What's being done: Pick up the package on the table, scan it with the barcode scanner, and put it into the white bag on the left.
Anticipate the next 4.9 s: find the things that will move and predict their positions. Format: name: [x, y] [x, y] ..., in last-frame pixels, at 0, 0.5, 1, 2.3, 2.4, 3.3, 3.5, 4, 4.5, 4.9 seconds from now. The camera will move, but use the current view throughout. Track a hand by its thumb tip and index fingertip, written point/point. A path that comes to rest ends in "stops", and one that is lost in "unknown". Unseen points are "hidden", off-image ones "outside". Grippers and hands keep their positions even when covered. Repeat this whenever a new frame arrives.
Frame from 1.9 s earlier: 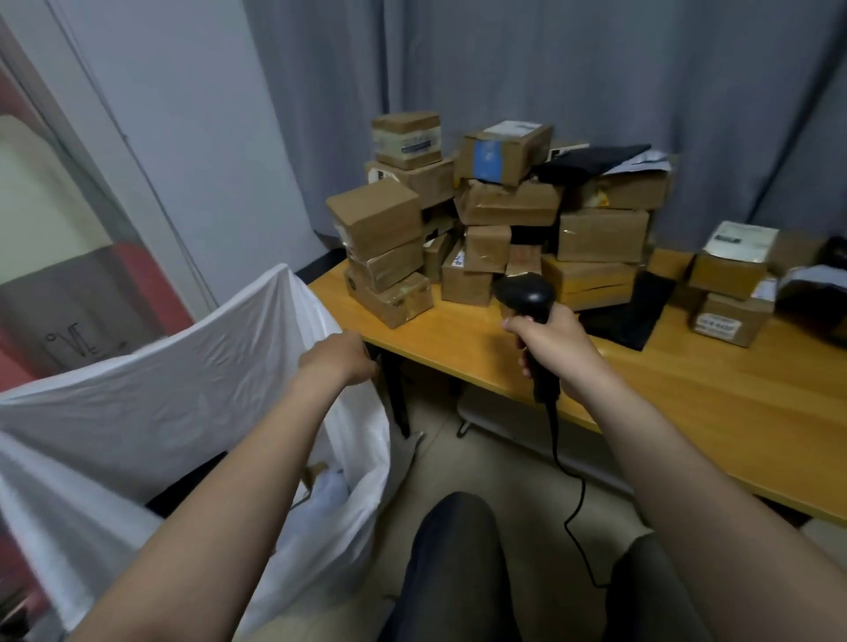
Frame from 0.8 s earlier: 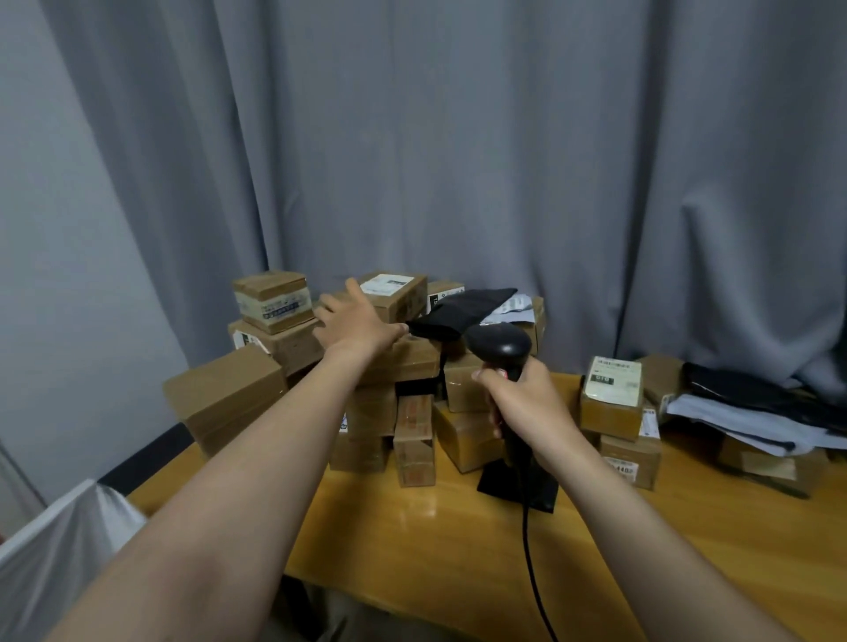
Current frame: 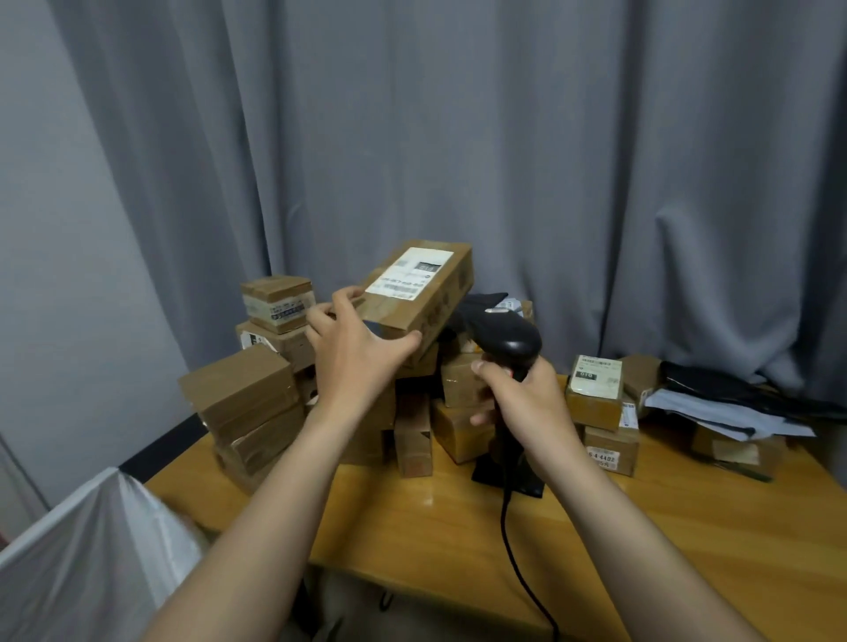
black barcode scanner: [508, 349] [591, 445] [609, 539] [512, 579] [514, 573] [516, 570] [517, 571] [458, 551] [321, 579] [344, 560]
long cardboard box with blue sticker: [416, 294] [497, 407] [500, 491] [370, 488] [371, 486] [373, 486] [373, 487] [327, 504] outside outside
left hand: [422, 334]/[360, 290] [519, 535]/[410, 411] [468, 569]/[449, 541] [380, 564]/[347, 553] [380, 566]/[348, 554] [379, 563]/[348, 550] [380, 564]/[350, 552] [320, 589]/[284, 588] outside outside
right hand: [474, 357]/[479, 355] [526, 451]/[551, 420] [548, 555]/[572, 518] [476, 601]/outside [478, 597]/outside [481, 595]/[495, 627] [482, 595]/[497, 629] [426, 573]/[438, 601] [291, 610]/[306, 632] [313, 590]/[325, 610]

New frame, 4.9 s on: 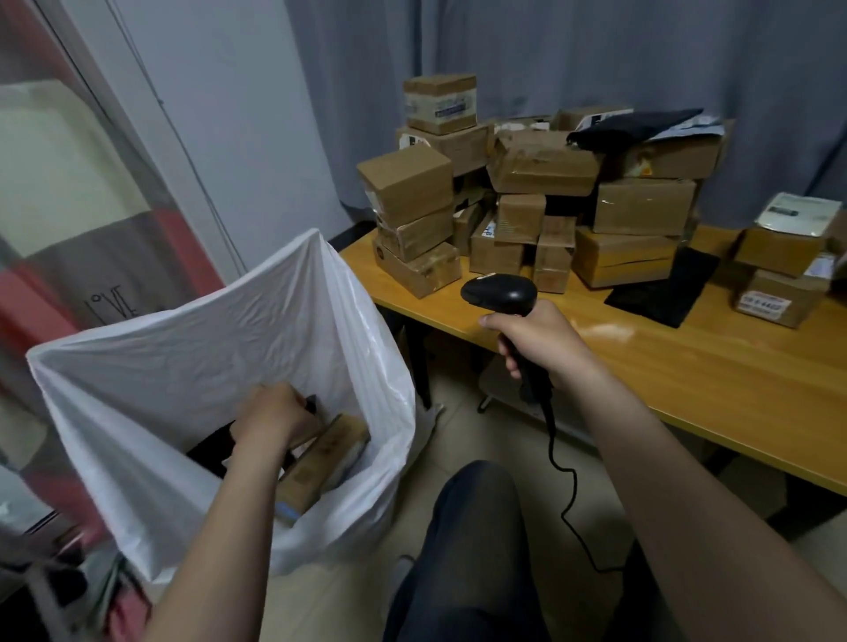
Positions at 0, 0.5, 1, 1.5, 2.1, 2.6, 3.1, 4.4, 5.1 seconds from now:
black barcode scanner: [506, 303] [606, 274] [775, 190] [794, 158] [821, 122] [822, 115] [808, 122] [651, 239] [647, 237]
black plastic mailer: [631, 128] [631, 128] [631, 128] [661, 115] [707, 29] [672, 223] [685, 253] [557, 195] [559, 190]
left hand: [320, 423]/[300, 419] [477, 318]/[456, 305] [638, 205]/[631, 188] [623, 156]/[621, 150] outside [666, 127]/[681, 114] [671, 163]/[651, 122] [546, 155]/[527, 174] [548, 149]/[530, 165]
right hand: [480, 319]/[487, 335] [575, 286]/[577, 305] [729, 197]/[729, 209] [750, 168]/[749, 186] [762, 140]/[761, 163] [743, 156]/[746, 164] [721, 174]/[744, 167] [619, 257]/[628, 287] [616, 256]/[625, 282]

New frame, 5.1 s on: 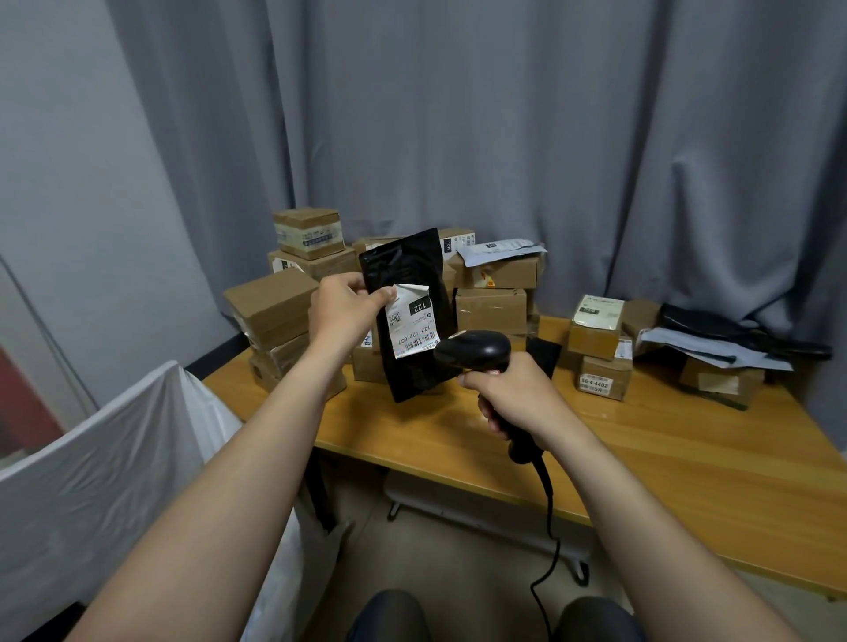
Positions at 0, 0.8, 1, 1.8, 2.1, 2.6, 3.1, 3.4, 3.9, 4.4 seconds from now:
black barcode scanner: [480, 357] [410, 385] [382, 398] [388, 397] [437, 379] [565, 346] [676, 335] [683, 339] [684, 339] [618, 341]
black plastic mailer: [410, 315] [271, 448] [187, 511] hidden hidden hidden hidden hidden hidden hidden
small yellow-taped box: [596, 326] [596, 326] [596, 326] [596, 326] [596, 326] [596, 326] [596, 326] [595, 321] [605, 313] [530, 339]
left hand: [394, 285]/[381, 297] [256, 411]/[235, 433] [180, 467]/[167, 478] [239, 495]/[225, 490] [315, 445]/[303, 430] [459, 375]/[446, 360] [592, 351]/[564, 317] [621, 343]/[577, 316] [627, 334]/[598, 304] [568, 384]/[504, 326]
right hand: [460, 375]/[471, 398] [387, 405]/[394, 418] [360, 420]/[367, 434] [369, 419]/[373, 431] [416, 396]/[422, 413] [543, 360]/[546, 367] [647, 345]/[647, 350] [655, 348]/[655, 352] [654, 347]/[656, 344] [580, 352]/[601, 338]

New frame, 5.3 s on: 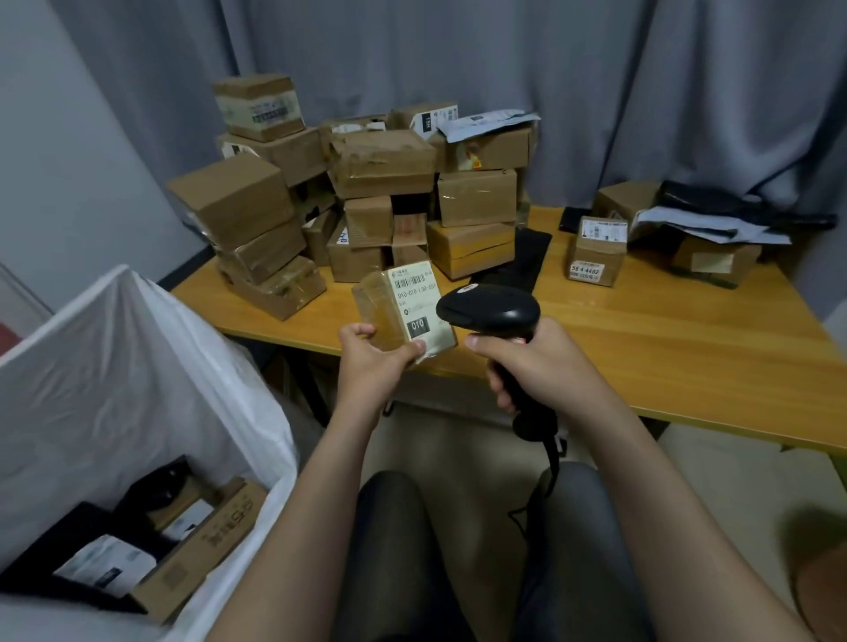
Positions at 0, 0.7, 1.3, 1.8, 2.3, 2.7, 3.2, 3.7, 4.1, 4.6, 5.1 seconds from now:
black barcode scanner: [498, 319] [499, 302] [424, 304] [326, 335] [341, 326] [405, 297] [610, 235] [683, 225] [685, 231] [683, 238] [582, 230]
small yellow-taped box: [404, 311] [393, 312] [310, 324] [127, 422] hidden hidden hidden hidden hidden hidden hidden
small cardboard box with white labels: [597, 252] [597, 252] [597, 252] [597, 252] [597, 252] [597, 252] [597, 252] [606, 237] [606, 237] [590, 263] [507, 263]
left hand: [424, 345]/[374, 328] [411, 342]/[353, 318] [327, 353]/[263, 309] [166, 444]/[89, 435] [206, 447]/[177, 421] [300, 364]/[284, 343] [507, 299]/[506, 276] [614, 261]/[598, 220] [634, 256]/[607, 241] [604, 288]/[581, 261] [530, 293]/[476, 244]
right hand: [467, 340]/[481, 369] [468, 324]/[483, 356] [399, 325]/[408, 329] [309, 361]/[321, 366] [322, 350]/[332, 357] [384, 318]/[389, 324] [580, 251]/[586, 259] [653, 235]/[655, 245] [656, 242]/[658, 255] [653, 248]/[654, 258] [550, 247]/[552, 238]

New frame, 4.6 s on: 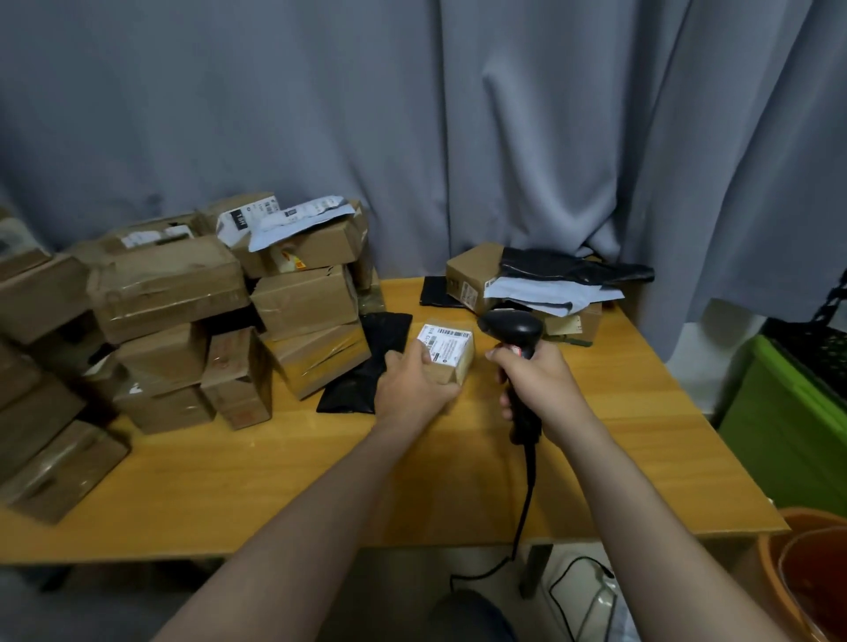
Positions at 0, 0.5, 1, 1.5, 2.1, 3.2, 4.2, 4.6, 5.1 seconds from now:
black barcode scanner: [515, 336] [377, 386] [301, 441] [226, 516] [202, 535] [121, 614] outside outside outside
small cardboard box with white labels: [443, 356] [330, 402] [256, 445] [121, 474] [95, 489] [44, 578] outside outside outside
left hand: [460, 388]/[430, 361] [340, 467]/[270, 402] [215, 570]/[171, 498] [119, 558]/[19, 560] [108, 558]/[21, 561] [5, 625]/outside outside outside outside
right hand: [489, 352]/[493, 362] [344, 412]/[342, 402] [277, 488]/[263, 475] [181, 560]/[209, 608] [156, 579]/[198, 628] outside outside outside outside

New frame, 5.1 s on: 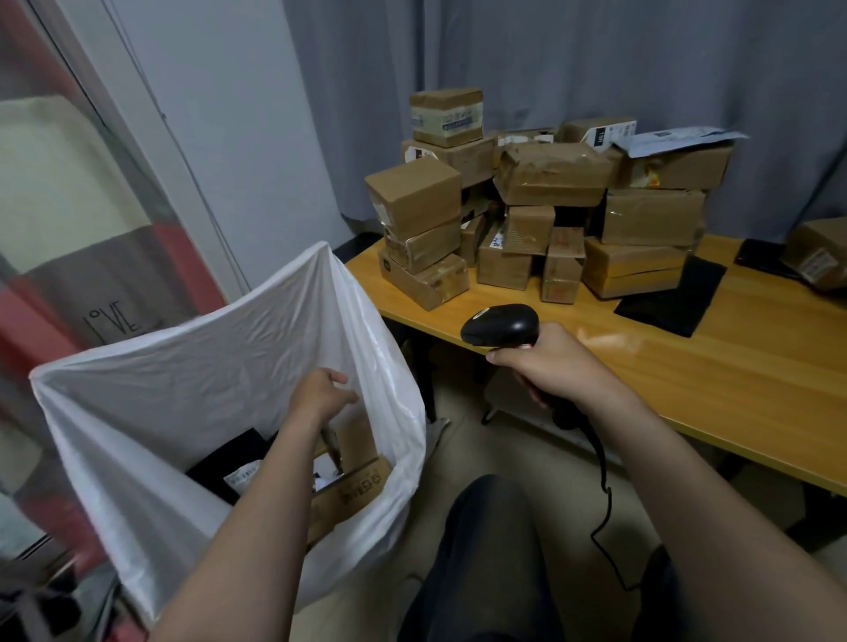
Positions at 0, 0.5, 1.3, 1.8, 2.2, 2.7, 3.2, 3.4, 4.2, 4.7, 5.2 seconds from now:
black barcode scanner: [507, 332] [597, 305] outside outside outside outside outside [842, 282] [806, 288] [776, 299] [829, 281]
white plastic mailer: outside outside outside outside outside [819, 313] [698, 330] [662, 333] [637, 354] [638, 360] [664, 315]
left hand: [356, 398]/[344, 384] [466, 342]/[450, 317] [803, 304]/[796, 273] outside outside [808, 290]/[800, 293] [718, 277]/[708, 280] [667, 289]/[651, 282] [627, 335]/[623, 316] [621, 343]/[596, 324] [646, 258]/[646, 278]
right hand: [489, 353]/[511, 378] [572, 325]/[591, 348] outside outside outside outside [843, 296]/[844, 311] [804, 300]/[802, 312] [772, 302]/[774, 312] [747, 313]/[751, 318] [787, 294]/[787, 305]

